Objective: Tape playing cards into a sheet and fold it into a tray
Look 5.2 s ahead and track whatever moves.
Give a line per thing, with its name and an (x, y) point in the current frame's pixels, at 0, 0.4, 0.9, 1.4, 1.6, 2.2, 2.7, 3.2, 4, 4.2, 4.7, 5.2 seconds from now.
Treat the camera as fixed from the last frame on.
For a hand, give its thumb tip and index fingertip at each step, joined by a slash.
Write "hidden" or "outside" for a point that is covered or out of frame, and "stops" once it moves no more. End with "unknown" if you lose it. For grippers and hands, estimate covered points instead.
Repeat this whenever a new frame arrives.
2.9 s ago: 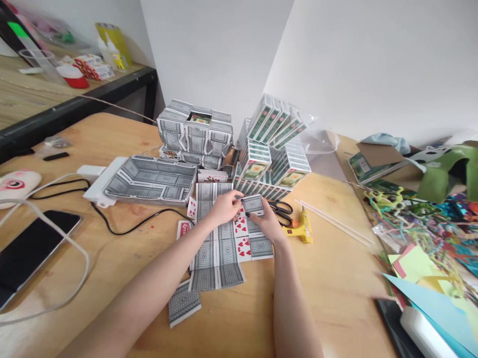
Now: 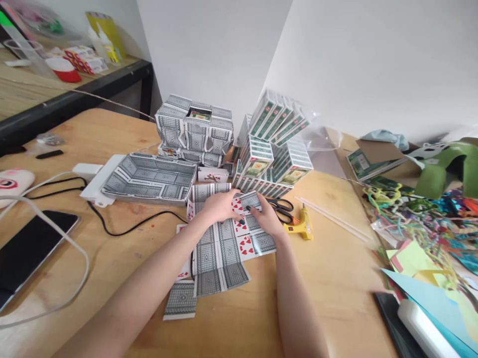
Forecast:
gray playing-card strip: (257, 225) (255, 224) (257, 222) (258, 226) (258, 225) (256, 226) (254, 226) (252, 226) (247, 225) (245, 225) (244, 227) (236, 225)
left hand: (242, 220)/(239, 192) (241, 221)/(240, 194) (228, 227)/(239, 194) (232, 238)/(233, 213) (235, 241)/(236, 214) unknown
right hand: (250, 207)/(251, 189) (249, 209)/(248, 189) (250, 207)/(258, 191) (253, 219)/(259, 196) (253, 220)/(260, 197) (252, 219)/(258, 197) (251, 217)/(258, 200) (254, 220)/(255, 201) (247, 219)/(251, 202) (246, 219)/(249, 202) (248, 218)/(249, 199) (233, 236)/(234, 203)

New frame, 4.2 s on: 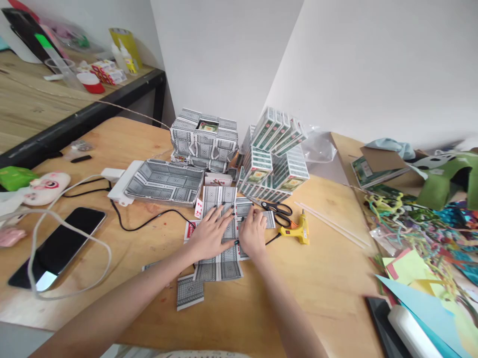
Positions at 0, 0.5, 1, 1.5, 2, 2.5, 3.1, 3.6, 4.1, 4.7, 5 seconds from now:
taped playing-card sheet: (219, 238) (219, 238) (218, 238) (219, 238) (218, 238) (217, 238) (221, 237) (226, 221) (229, 226) (234, 222) (234, 221)
gray playing-card strip: (245, 228) (244, 230) (236, 228) (242, 228) (241, 229) (240, 229) (251, 230) (251, 230) (249, 211) (240, 195) (239, 195)
left hand: (236, 241)/(234, 217) (232, 236)/(235, 218) (231, 236)/(235, 218) (230, 228)/(235, 215) (243, 199)/(246, 195) (242, 201)/(246, 198) (202, 291)/(214, 260) (218, 259)/(211, 264) (249, 276)/(252, 266) (197, 221)/(206, 212) (169, 193)/(178, 187)
right hand: (247, 221)/(251, 206) (249, 221)/(251, 204) (235, 237)/(236, 207) (239, 244)/(246, 218) (233, 250)/(242, 220) (234, 242)/(241, 218) (255, 268)/(245, 257) (257, 265)/(251, 274) (253, 250)/(253, 248) (271, 220)/(270, 214) (280, 232)/(277, 229)

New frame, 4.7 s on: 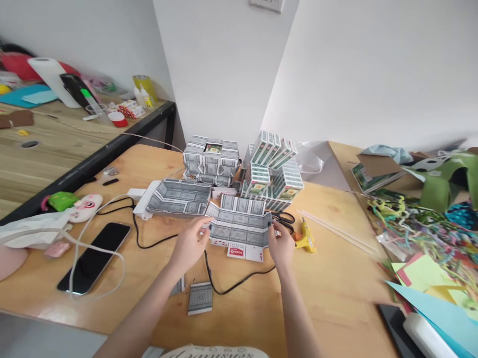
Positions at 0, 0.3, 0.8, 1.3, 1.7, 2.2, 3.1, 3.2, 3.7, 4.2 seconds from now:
taped playing-card sheet: (238, 229) (239, 228) (240, 227) (240, 227) (240, 227) (239, 231) (230, 242) stops
gray playing-card strip: (243, 205) (243, 205) (243, 205) (243, 205) (243, 205) (247, 211) (213, 238) (212, 239) hidden hidden
gray playing-card strip: hidden hidden hidden (205, 181) (257, 257) (272, 260) (245, 238) stops
left hand: (207, 230)/(214, 221) (183, 207)/(190, 201) (189, 191)/(190, 184) (192, 185)/(193, 185) (249, 228)/(249, 234) (242, 212)/(241, 209) (221, 214)/(217, 213) (222, 210)/(218, 207) (219, 209)/(219, 207) (222, 217)/(225, 207)
right hand: (273, 227)/(272, 222) (282, 238)/(280, 235) (277, 250)/(273, 245) (267, 262)/(264, 254) (257, 251)/(256, 245) (272, 255)/(270, 254) (248, 228)/(246, 222) stops

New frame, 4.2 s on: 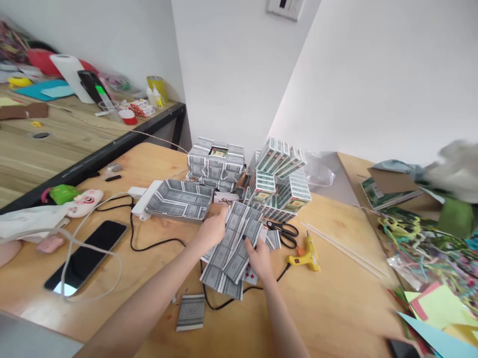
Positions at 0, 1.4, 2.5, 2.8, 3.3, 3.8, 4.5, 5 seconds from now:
gray playing-card strip: (243, 251) (279, 244) (266, 256) (266, 246) stops
left hand: (222, 224)/(226, 214) (239, 258)/(245, 246) (246, 256)/(248, 233) (243, 249)/(247, 232) (243, 250)/(250, 236) stops
right hand: (246, 239)/(245, 233) (286, 251)/(283, 248) (272, 251)/(275, 243) (269, 240)/(269, 235) (268, 238)/(270, 225) stops

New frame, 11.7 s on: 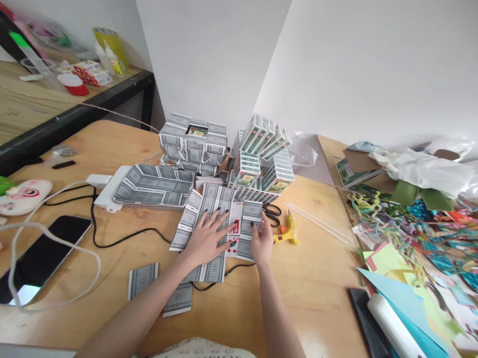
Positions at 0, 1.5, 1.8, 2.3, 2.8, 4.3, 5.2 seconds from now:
left hand: (231, 243)/(237, 224) (230, 241)/(236, 224) (236, 235)/(239, 221) (240, 235)/(242, 221) (236, 235)/(244, 221) (232, 235)/(243, 223) (238, 210)/(244, 204)

